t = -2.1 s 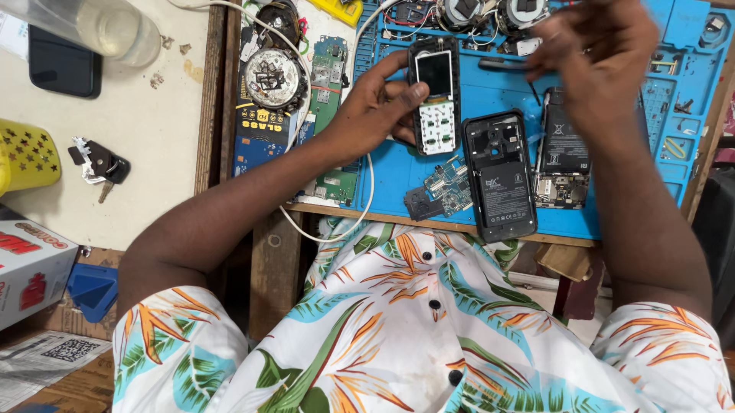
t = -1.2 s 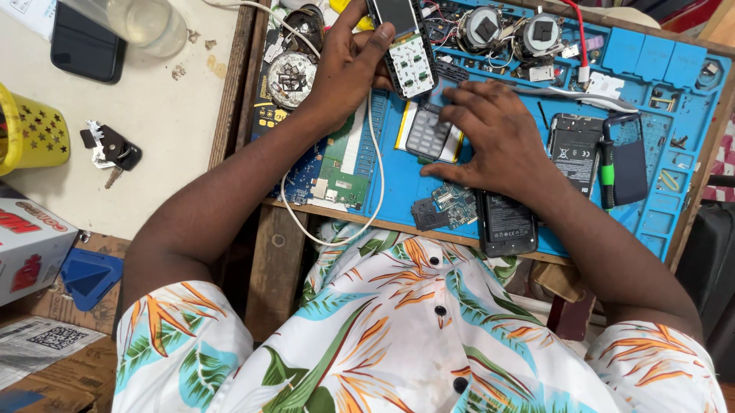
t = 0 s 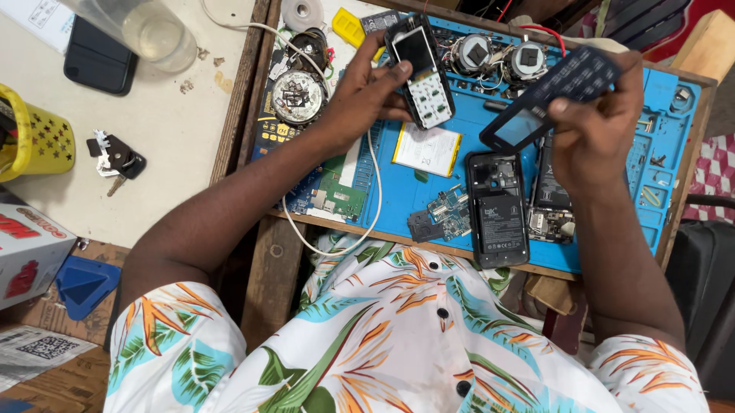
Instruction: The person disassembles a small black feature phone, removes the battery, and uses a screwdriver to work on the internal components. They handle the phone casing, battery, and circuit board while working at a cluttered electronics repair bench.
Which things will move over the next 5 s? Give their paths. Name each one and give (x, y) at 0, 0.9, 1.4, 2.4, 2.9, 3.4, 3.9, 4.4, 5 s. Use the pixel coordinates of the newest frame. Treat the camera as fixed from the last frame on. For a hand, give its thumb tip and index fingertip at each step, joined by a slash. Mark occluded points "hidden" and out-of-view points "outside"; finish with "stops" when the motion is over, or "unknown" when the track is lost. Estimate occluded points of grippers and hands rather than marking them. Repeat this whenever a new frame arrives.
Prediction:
small black feature phone body: (420, 72) (443, 106) (447, 111) (454, 111) (450, 107) (446, 101) (450, 105) (463, 93) (463, 98)
dark phone front cover with keypad: (549, 99) (467, 107) (475, 97) (455, 111) (450, 107) (446, 101) (450, 105) (463, 93) (463, 98)
left hand: (404, 67)/(397, 39) (429, 117)/(425, 81) (432, 108)/(424, 80) (436, 116)/(429, 83) (431, 109)/(420, 73) (428, 105)/(410, 75) (431, 109)/(423, 56) (449, 126)/(455, 112) (445, 135)/(452, 114)
right hand: (551, 98)/(589, 74) (464, 136)/(490, 92) (475, 134)/(505, 80) (455, 145)/(466, 99) (477, 132)/(482, 91) (485, 125)/(486, 106) (482, 123)/(474, 117) (489, 111)/(478, 108) (487, 122)/(480, 110)

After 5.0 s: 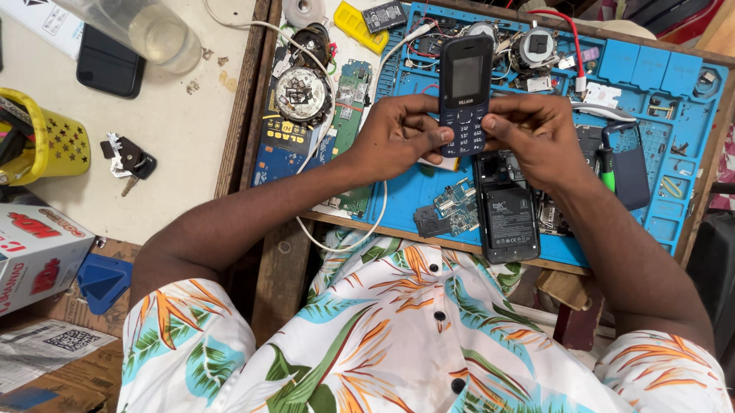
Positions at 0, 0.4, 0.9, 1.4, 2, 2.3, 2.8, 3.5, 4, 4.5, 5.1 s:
small black feature phone body: (465, 96) (472, 113) (453, 139) (456, 142) (454, 109) (446, 118) (460, 114) (455, 113) (446, 102) (437, 113) (419, 142)
dark phone front cover with keypad: (465, 96) (472, 113) (453, 140) (455, 144) (454, 109) (446, 121) (460, 117) hidden hidden hidden hidden
left hand: (448, 134)/(454, 112) (450, 144)/(459, 126) (448, 124)/(450, 96) (451, 143)/(459, 113) (428, 96)/(436, 70) (443, 121)/(440, 100) (442, 124)/(442, 102) (424, 119)/(439, 104) (413, 103)/(429, 78) (415, 81)/(424, 61) (415, 113)/(416, 96)
right hand: (490, 120)/(484, 108) (507, 105)/(493, 95) (478, 134)/(470, 119) (487, 141)/(486, 113) (483, 137)/(479, 117) (478, 132)/(482, 117) (495, 131)/(492, 109) (503, 138)/(509, 108) (501, 119)/(492, 103) (617, 49)/(612, 74) (621, 59)/(628, 64)

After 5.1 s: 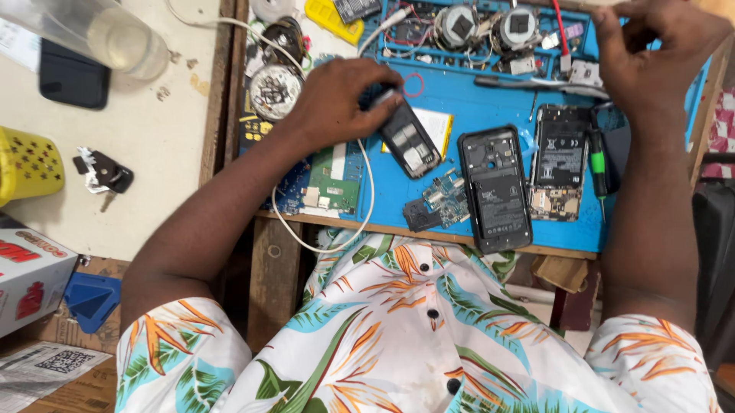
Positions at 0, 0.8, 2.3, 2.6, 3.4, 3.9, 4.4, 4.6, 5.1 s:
small black feature phone body: (403, 133) (399, 146) (398, 156) (397, 155) (397, 155) (403, 152) (398, 153) (395, 155) (400, 151)
green and black screwdriver: (597, 163) (597, 163) (503, 151) (514, 149) (517, 155) (543, 149) (546, 149) (553, 150) (724, 122)
black smartphone housing with label: (495, 189) (495, 189) (486, 178) (487, 174) (490, 174) (495, 174) (496, 175) (501, 171) (625, 147)
left hand: (396, 102)/(395, 84) (393, 127)/(391, 102) (392, 193)/(423, 116) (391, 194)/(421, 114) (389, 189)/(424, 119) (390, 189)/(417, 125) (387, 190)/(414, 126) (387, 192)/(413, 126) (393, 188)/(418, 123)
right hand: (610, 28)/(618, 33) (593, 178)/(623, 145) (442, 219)/(478, 145) (455, 204)/(492, 137) (463, 210)/(498, 141) (457, 215)/(528, 131) (468, 204)/(521, 128) (475, 206)/(527, 129) (576, 179)/(691, 99)

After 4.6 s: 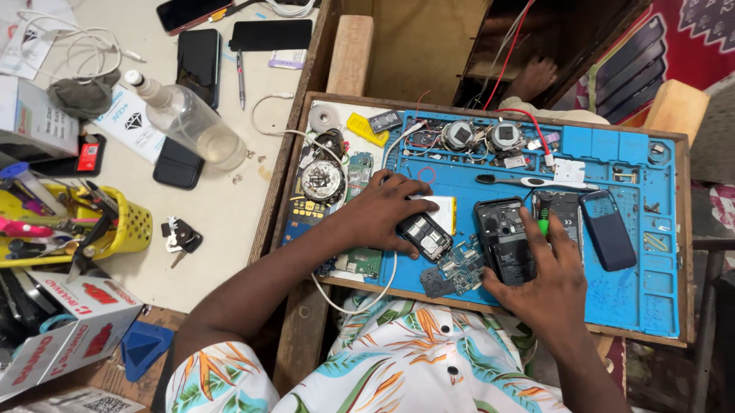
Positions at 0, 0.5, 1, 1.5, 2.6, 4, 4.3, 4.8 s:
green and black screwdriver: (543, 226) (665, 206) (641, 208) (666, 206) outside (713, 163) (558, 182) (561, 172)
black smartphone housing with label: (505, 243) (599, 227) (584, 229) (599, 227) (561, 250) stops
left hand: (413, 262)/(434, 210) (417, 259)/(437, 207) (418, 256)/(442, 207) (419, 257)/(441, 207) (418, 255)/(440, 205) (428, 252)/(439, 209) (425, 254)/(437, 212) (422, 255)/(434, 212)
right hand: (488, 275)/(522, 211) (571, 253)/(641, 190) (559, 255)/(622, 195) (574, 253)/(646, 192) (719, 216)/outside (684, 143)/(693, 142) (544, 191)/(545, 171) (543, 179)/(547, 161)

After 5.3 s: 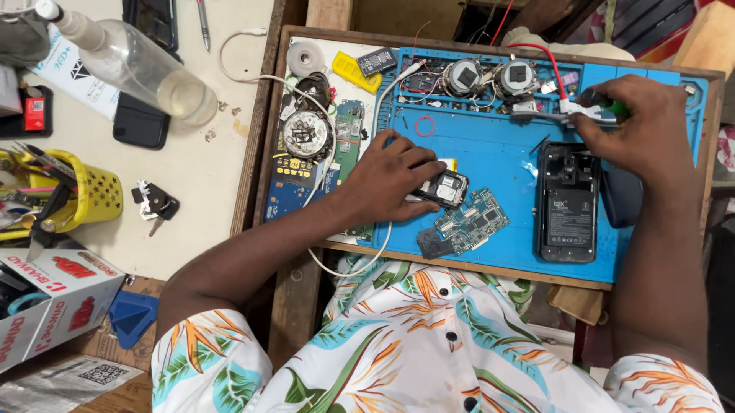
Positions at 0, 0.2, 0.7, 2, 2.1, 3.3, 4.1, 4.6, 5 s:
green and black screwdriver: (614, 107) (611, 95) (619, 82) (481, 81) (475, 86) (529, 116) (514, 118) stops
left hand: (435, 212)/(441, 167) (437, 211)/(439, 164) (439, 212)/(436, 163) (410, 211)/(435, 156) stops
right hand: (577, 119)/(590, 103) (591, 99)/(594, 89) (613, 78)/(627, 61) (466, 95)/(501, 71) (462, 99)/(496, 76) (525, 115)/(573, 104) (506, 122)/(550, 110) stops

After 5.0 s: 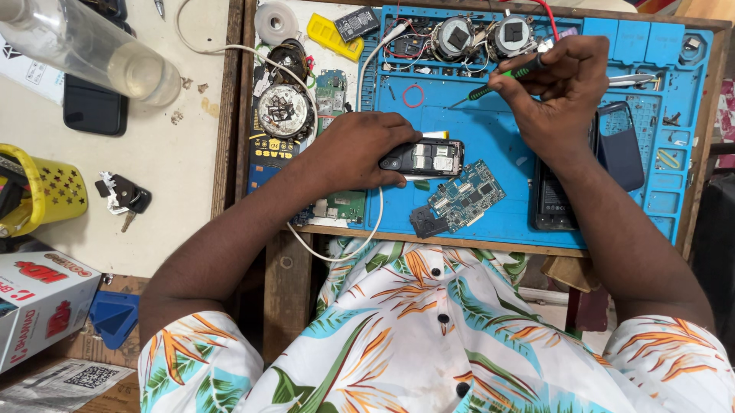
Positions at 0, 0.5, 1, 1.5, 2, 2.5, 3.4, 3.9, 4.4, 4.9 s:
green and black screwdriver: (505, 78) (499, 83) (493, 83) (493, 84) (494, 83) (492, 83) (483, 88) (472, 98) stops
right hand: (501, 79)/(549, 62) (497, 83)/(546, 66) (487, 84)/(537, 68) (488, 86)/(538, 70) (494, 84)/(543, 69) (489, 83)/(539, 69) (471, 99)/(512, 70) (466, 108)/(501, 84) stops

